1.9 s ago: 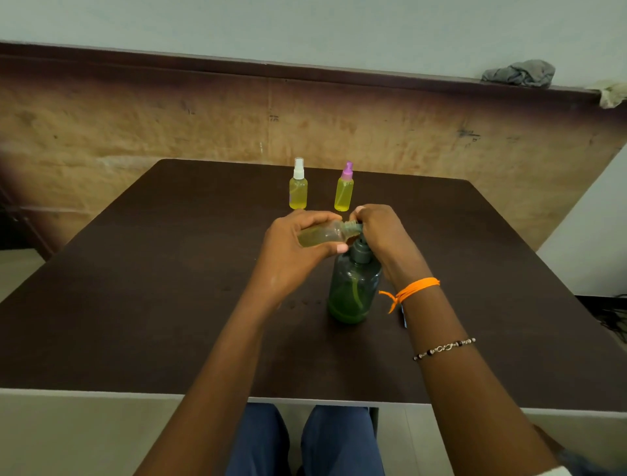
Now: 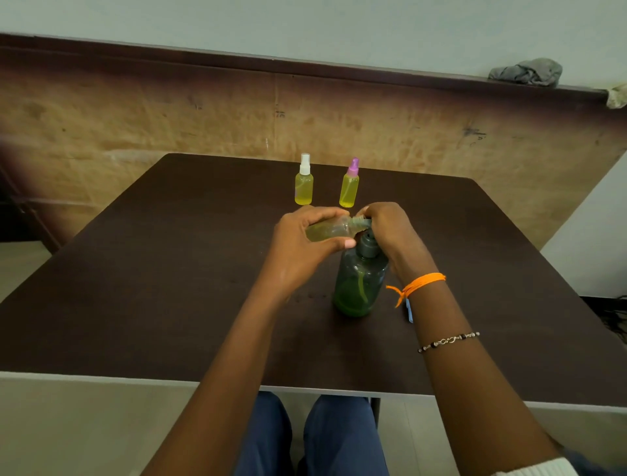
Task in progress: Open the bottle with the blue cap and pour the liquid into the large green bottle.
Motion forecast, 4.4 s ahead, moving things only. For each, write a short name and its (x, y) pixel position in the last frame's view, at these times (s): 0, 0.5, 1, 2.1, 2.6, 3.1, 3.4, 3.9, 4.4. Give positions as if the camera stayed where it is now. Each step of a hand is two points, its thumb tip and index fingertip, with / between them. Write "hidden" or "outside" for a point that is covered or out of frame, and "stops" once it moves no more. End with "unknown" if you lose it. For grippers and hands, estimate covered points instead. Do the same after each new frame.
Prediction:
right hand: (362, 221)/(348, 222) (366, 215)/(355, 213) (365, 213)/(355, 207) (360, 211)/(354, 212) (359, 220)/(357, 224) (360, 211)/(348, 221) (364, 221)/(359, 220) (369, 224)/(361, 226) (370, 219)/(364, 219)

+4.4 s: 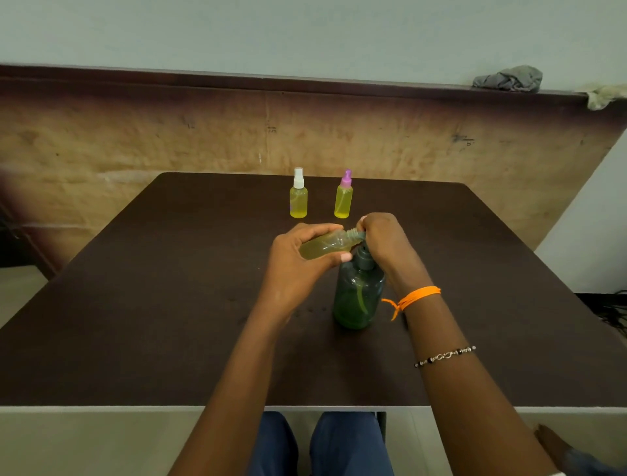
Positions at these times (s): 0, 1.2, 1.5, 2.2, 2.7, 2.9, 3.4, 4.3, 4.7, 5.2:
small clear spray bottle: (328, 243) (327, 243) (327, 245) (329, 245) (327, 247) (327, 244) (328, 244) (331, 250) (332, 258) (329, 268)
left hand: (351, 255)/(343, 223) (351, 252)/(344, 222) (348, 256)/(338, 228) (349, 255)/(339, 229) (348, 256)/(337, 230) (347, 254)/(338, 227) (348, 254)/(338, 228) (349, 254)/(342, 233) (345, 251)/(342, 235) (337, 257)/(338, 246)
right hand: (365, 230)/(359, 232) (360, 221)/(355, 225) (362, 228)/(353, 233) (366, 233)/(358, 238) (365, 231)/(358, 236) (360, 223)/(355, 225) (364, 232)/(354, 238) (362, 222)/(358, 225) (359, 218)/(354, 230) (368, 199)/(359, 217)

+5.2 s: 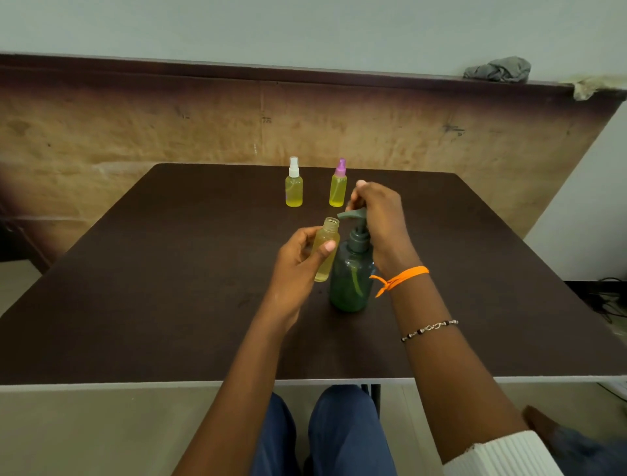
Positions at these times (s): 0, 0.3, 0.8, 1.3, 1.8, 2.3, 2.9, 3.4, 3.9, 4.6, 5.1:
small clear spray bottle: (325, 250) (325, 251) (320, 258) (324, 274) (319, 273) (316, 268) (313, 266) (312, 266) (313, 263) (315, 258) (306, 255)
blue spray cap with tube: (402, 298) (402, 298) (402, 298) (421, 284) (452, 220) (362, 185) (323, 224) (320, 221) (320, 222) (326, 213) (308, 200)
left hand: (333, 239)/(334, 229) (333, 239)/(333, 229) (327, 245)/(328, 235) (331, 262)/(332, 250) (330, 265)/(329, 247) (326, 260)/(327, 241) (323, 252)/(326, 236) (319, 250)/(331, 239) (320, 247)/(332, 233) (322, 240)/(333, 228) (311, 242)/(325, 225)
right hand: (362, 184)/(353, 200) (378, 185)/(363, 200) (402, 257)/(405, 264) (414, 278)/(418, 272) (430, 191)/(427, 212) (347, 201)/(341, 190) (331, 233)/(307, 218) (319, 229)/(313, 218) (294, 217)/(339, 221) (315, 228)/(319, 220) (297, 218)/(300, 215)

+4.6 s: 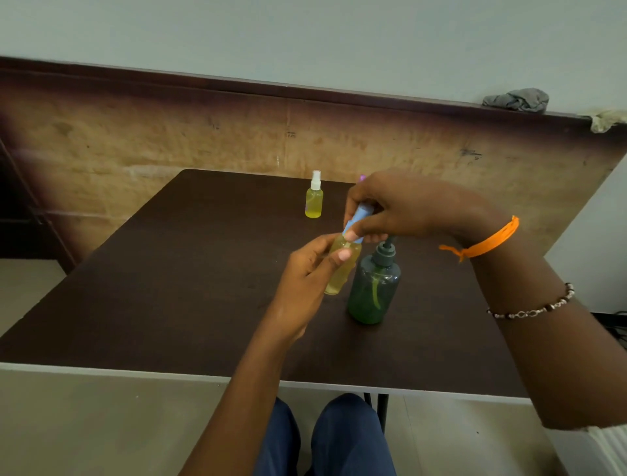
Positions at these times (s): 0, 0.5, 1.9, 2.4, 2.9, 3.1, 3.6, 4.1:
small clear spray bottle: (342, 265) (334, 261) (278, 198) stops
blue spray cap with tube: (358, 223) (342, 210) (279, 175) (274, 179) stops
large green pump bottle: (374, 286) (374, 286) (374, 286) (374, 286) (374, 286) (374, 286) (377, 245) (376, 227)
left hand: (349, 248)/(359, 239) (339, 249)/(351, 235) (257, 199)/(257, 192) (257, 205)/(259, 197) (309, 247)/(318, 236) (343, 271)/(352, 261) (360, 248)/(362, 233) (357, 227)/(362, 214)
right hand: (343, 237)/(346, 230) (328, 226)/(330, 224) (272, 205)/(281, 195) (273, 210)/(285, 197) (310, 278)/(304, 256) (365, 293)/(380, 276) (357, 264)/(381, 231) (357, 239)/(382, 215)

